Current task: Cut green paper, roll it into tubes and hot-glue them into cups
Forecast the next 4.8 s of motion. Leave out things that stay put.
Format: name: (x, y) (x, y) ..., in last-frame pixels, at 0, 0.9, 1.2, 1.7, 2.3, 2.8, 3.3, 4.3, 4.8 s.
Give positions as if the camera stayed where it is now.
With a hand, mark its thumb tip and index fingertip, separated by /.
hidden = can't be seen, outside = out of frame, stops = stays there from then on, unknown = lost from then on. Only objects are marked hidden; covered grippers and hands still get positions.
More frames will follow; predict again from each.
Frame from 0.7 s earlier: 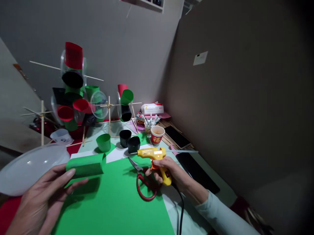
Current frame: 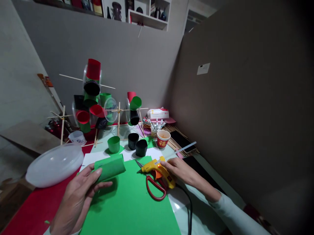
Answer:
green paper tube: (109, 168) (121, 175) (121, 174) (130, 177) (141, 165) (137, 168) (132, 175) (146, 150) (142, 155)
left hand: (109, 170)/(100, 164) (125, 183)/(109, 181) (128, 189)/(111, 184) (128, 182)/(118, 184) (120, 176)/(113, 169) (123, 175)/(120, 174) (129, 187)/(117, 186) (96, 173)/(91, 169) unknown
right hand: (158, 164)/(172, 173) (128, 179)/(132, 175) (128, 180)/(132, 177) (132, 168)/(136, 170) (142, 156)/(146, 159) (138, 158)/(139, 160) (128, 173)/(133, 167) (156, 145)/(156, 148) (153, 147)/(153, 151)

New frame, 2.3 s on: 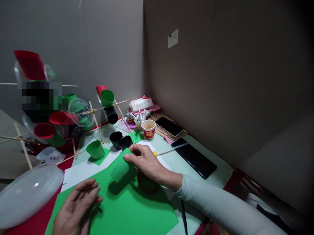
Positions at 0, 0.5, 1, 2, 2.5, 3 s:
green paper tube: (123, 167) (119, 172) (114, 182) (123, 150) (119, 158) (105, 188)
left hand: (99, 188)/(93, 180) (101, 186)/(103, 183) (112, 197)/(101, 197) (74, 192)/(69, 188) unknown
right hand: (123, 156)/(129, 159) (118, 161)/(120, 162) (106, 183)/(111, 174) (132, 142)/(135, 144) (130, 145)/(134, 148) (109, 184)/(123, 178)

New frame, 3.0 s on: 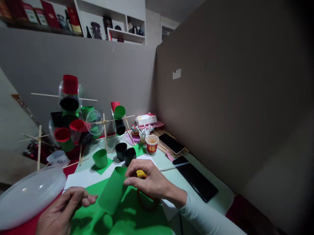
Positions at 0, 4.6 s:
green paper tube: (113, 190) (119, 180)
right hand: (118, 186)/(128, 184) (126, 169)/(133, 174)

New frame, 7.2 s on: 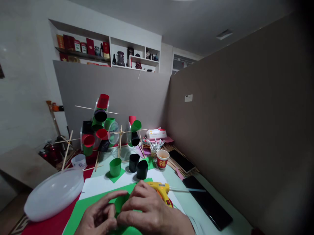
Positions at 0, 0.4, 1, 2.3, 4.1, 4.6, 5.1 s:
green paper tube: (121, 202) (121, 203) (120, 205) (124, 211) (129, 213) (130, 213) (134, 206)
right hand: (118, 218)/(117, 220) (117, 225)/(114, 233) (117, 228)/(117, 234) (218, 228)/outside (133, 209)/(138, 189) (133, 207)/(137, 199) (141, 193)/(144, 194)

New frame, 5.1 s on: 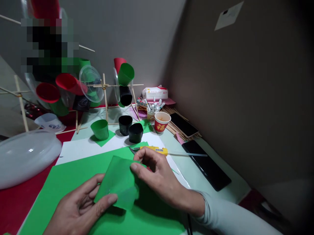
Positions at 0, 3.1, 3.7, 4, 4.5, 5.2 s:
green paper tube: (119, 183) (103, 189) (78, 192) (79, 205) (89, 207) (94, 206)
red-handled scissors: hidden (147, 168) (137, 182) (142, 176) (138, 191) (139, 193)
right hand: (130, 166)/(136, 166) (154, 172)/(154, 169) (143, 191)/(148, 184) (134, 205)/(132, 168) (144, 234)/(137, 193) (141, 225)/(141, 201)

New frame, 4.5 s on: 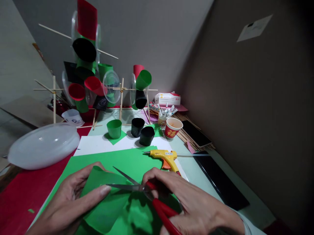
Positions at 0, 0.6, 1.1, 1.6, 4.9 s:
green paper tube: (104, 199) (109, 199) (108, 200) (108, 200) (105, 189)
red-handled scissors: (150, 193) (150, 196) (154, 195) (155, 195) (162, 182)
left hand: (117, 184)/(109, 169) (119, 183)/(110, 175) (120, 187)/(115, 166) (121, 179)/(107, 169) (111, 172)/(107, 161)
right hand: outside/(148, 195) (150, 229)/(151, 204) (149, 215)/(148, 204) (155, 201)/(153, 207) (150, 199)/(150, 179)

